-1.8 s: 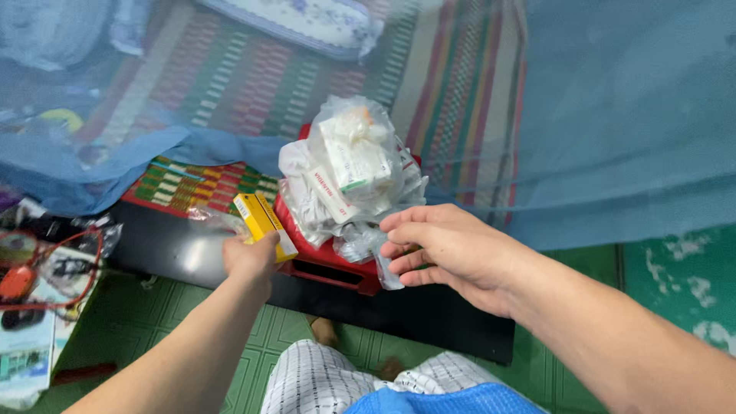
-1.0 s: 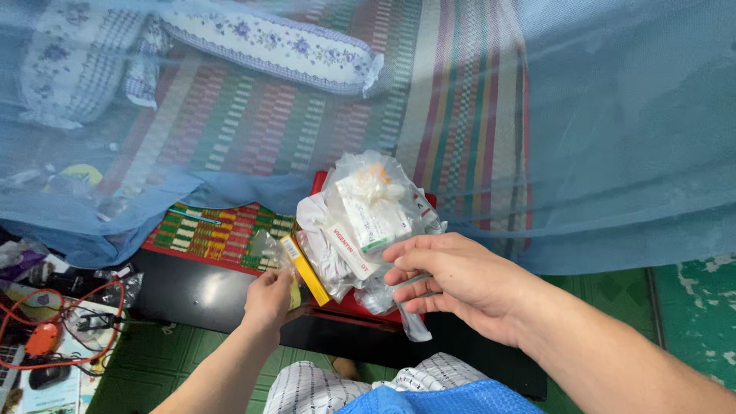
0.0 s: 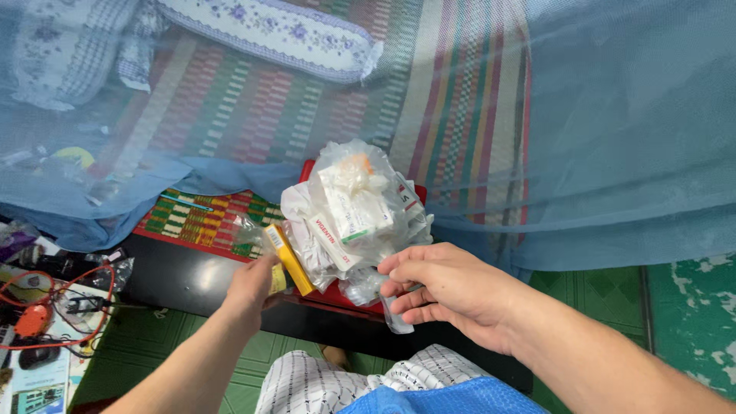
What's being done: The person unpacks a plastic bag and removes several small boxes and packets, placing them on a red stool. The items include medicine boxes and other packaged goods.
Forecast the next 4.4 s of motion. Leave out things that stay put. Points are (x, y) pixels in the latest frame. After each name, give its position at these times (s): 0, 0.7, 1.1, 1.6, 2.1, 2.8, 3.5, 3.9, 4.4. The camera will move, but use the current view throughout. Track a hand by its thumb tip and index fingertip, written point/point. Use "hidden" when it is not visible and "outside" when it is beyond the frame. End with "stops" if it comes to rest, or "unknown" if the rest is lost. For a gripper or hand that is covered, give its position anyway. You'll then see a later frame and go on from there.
yellow medicine box: (289, 260) (289, 260) (289, 260) (279, 273) (275, 265) (267, 253) (257, 308) outside hidden
small clear pill bag with yellow label: (263, 255) (253, 257) (248, 261) (255, 277) (242, 260) (243, 269) (190, 398) outside hidden
left hand: (275, 259)/(282, 261) (270, 265)/(273, 263) (265, 271)/(265, 269) (269, 258)/(265, 270) (278, 263)/(272, 260) (260, 250)/(274, 238) (177, 381)/(195, 335) outside unknown
right hand: (393, 266)/(381, 274) (394, 271)/(383, 278) (395, 272)/(383, 282) (390, 272)/(378, 282) (391, 263)/(380, 274) (277, 235)/(290, 224) (272, 261)/(238, 271) (198, 401)/outside unknown

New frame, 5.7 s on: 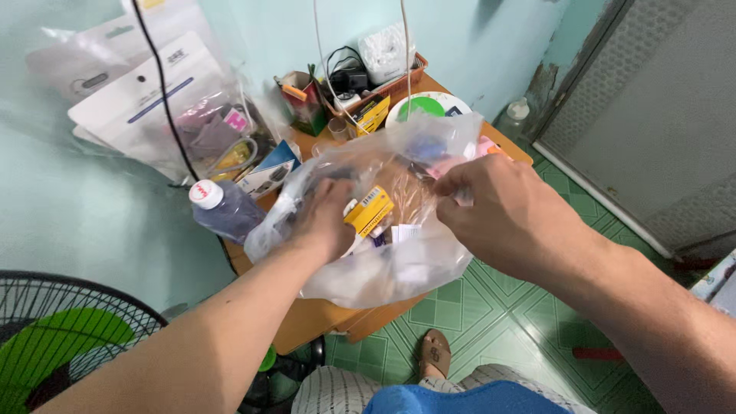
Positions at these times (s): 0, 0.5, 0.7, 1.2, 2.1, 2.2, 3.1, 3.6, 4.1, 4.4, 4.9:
yellow medicine box: (369, 212) (381, 217) (385, 220) (400, 228) (400, 228) (400, 228) (400, 228) (400, 228) (400, 228) (400, 228) hidden
small clear pill bag with yellow label: (316, 195) (336, 221) (336, 221) (336, 221) hidden hidden hidden hidden hidden hidden hidden
clear bag with white and green box: hidden hidden hidden hidden outside outside outside outside (374, 162) (455, 200) hidden
large translucent plastic bag: (374, 224) (377, 182) stops
left hand: (345, 227)/(349, 189) (415, 219)/(419, 215) (464, 248)/(461, 246) outside unknown
right hand: (443, 207)/(443, 189) (476, 228)/(478, 213) (515, 269)/(513, 272) outside unknown

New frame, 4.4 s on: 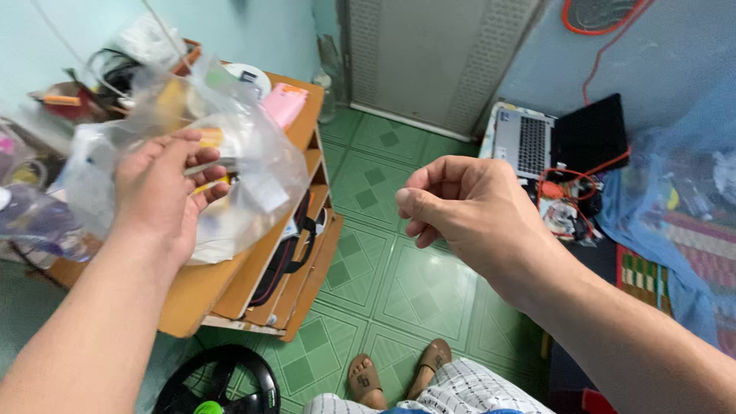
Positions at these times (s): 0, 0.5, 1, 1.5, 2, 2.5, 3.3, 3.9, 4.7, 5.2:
bagged red and white medicine box: outside outside outside outside outside (719, 215) (16, 189) (153, 153) (159, 161) (163, 167)
large translucent plastic bag: (195, 173) (195, 173) (195, 173) (195, 173) (195, 173) (195, 173) (195, 173) (183, 187) (164, 182) (164, 182)
left hand: (189, 142)/(195, 139) (530, 202)/(536, 203) outside outside outside (600, 209)/(595, 209) (13, 220)/(23, 197) (148, 210)/(77, 210) (168, 122)/(176, 119) (458, 204)/(467, 198)
right hand: (404, 195)/(408, 206) (576, 213)/(572, 206) outside outside outside (696, 198)/(661, 205) (195, 153)/(175, 102) (173, 79)/(172, 91) (297, 99)/(290, 91) (522, 213)/(509, 203)

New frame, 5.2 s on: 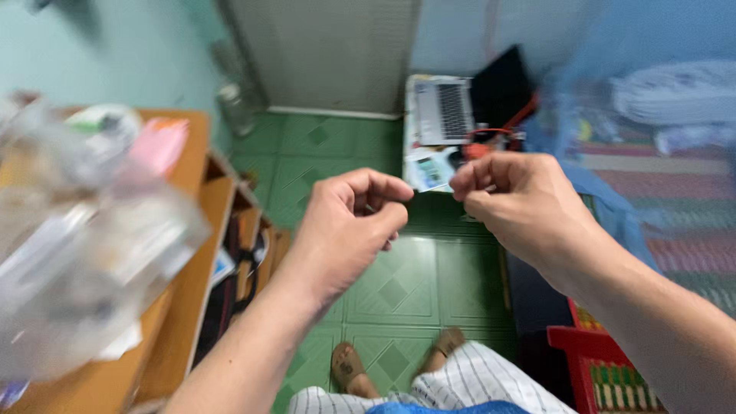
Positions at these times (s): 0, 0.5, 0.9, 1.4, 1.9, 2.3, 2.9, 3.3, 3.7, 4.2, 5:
knotted pinkish-white plastic bag: hidden outside outside outside (566, 167) (229, 269) outside (122, 291) (120, 327) stops
large translucent plastic bag: (86, 259) (86, 259) (86, 259) (86, 259) (86, 259) (86, 259) (126, 275) (103, 271) (121, 280) stops
left hand: (403, 210)/(411, 201) (644, 199)/(646, 195) outside outside/(725, 188) (562, 184)/(490, 166) (232, 287)/(225, 258) outside (69, 331)/(61, 310) (35, 248)/(36, 241) (124, 270)/(132, 260) (553, 214)/(558, 206)
right hand: (468, 200)/(454, 192) outside outside outside (584, 159)/(577, 136) (276, 296)/(249, 221) (72, 163)/(108, 165) (52, 88)/(57, 110) (67, 106)/(54, 116) (192, 203)/(192, 204) (653, 255)/(643, 261)

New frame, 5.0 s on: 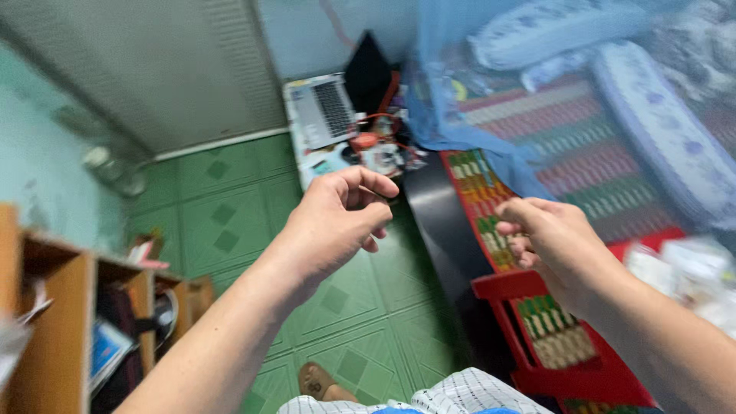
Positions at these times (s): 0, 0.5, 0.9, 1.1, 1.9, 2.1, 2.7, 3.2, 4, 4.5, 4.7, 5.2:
knotted white bag with orange contents: (713, 293) (695, 286) (707, 269) (722, 276) (429, 184) (265, 253) outside outside outside outside outside outside
left hand: (387, 213)/(394, 200) (613, 189)/(613, 188) (643, 185)/(645, 186) (645, 181)/(643, 182) (427, 194)/(371, 177) (270, 296)/(224, 255) outside outside outside outside outside outside
right hand: (505, 213)/(502, 220) (658, 273)/outside (683, 252)/outside (712, 254)/outside (419, 173)/(417, 161) (232, 247)/(283, 198) outside outside outside outside outside outside

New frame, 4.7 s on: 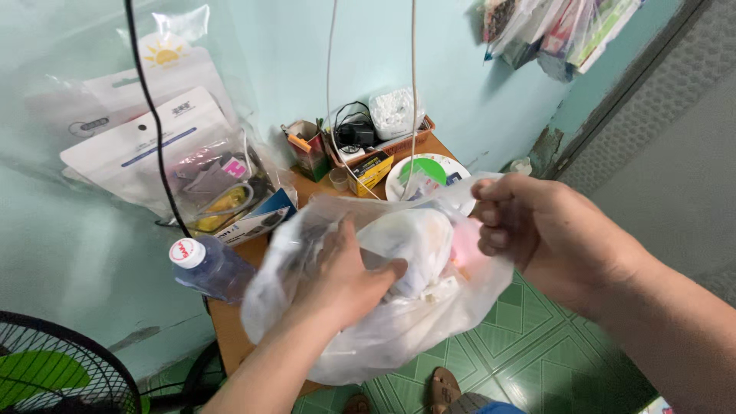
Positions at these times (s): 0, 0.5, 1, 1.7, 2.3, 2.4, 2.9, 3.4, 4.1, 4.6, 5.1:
clear bag of silver blister packs: outside outside outside outside outside outside outside outside (336, 236) (314, 243) hidden
large translucent plastic bag: (374, 287) (392, 280) (392, 280) (392, 280) (392, 280) (392, 280) (392, 280) (392, 280) (392, 280) (363, 283) (376, 296)
left hand: (401, 267)/(342, 215) (345, 308)/(366, 284) outside/(548, 409) outside outside outside outside outside (328, 266)/(299, 223) (295, 259)/(265, 194) (370, 301)/(388, 284)
right hand: (498, 193)/(491, 201) (574, 229)/(561, 236) outside outside outside outside outside outside (424, 267)/(434, 207) (482, 225)/(470, 228) (531, 341)/(531, 304)

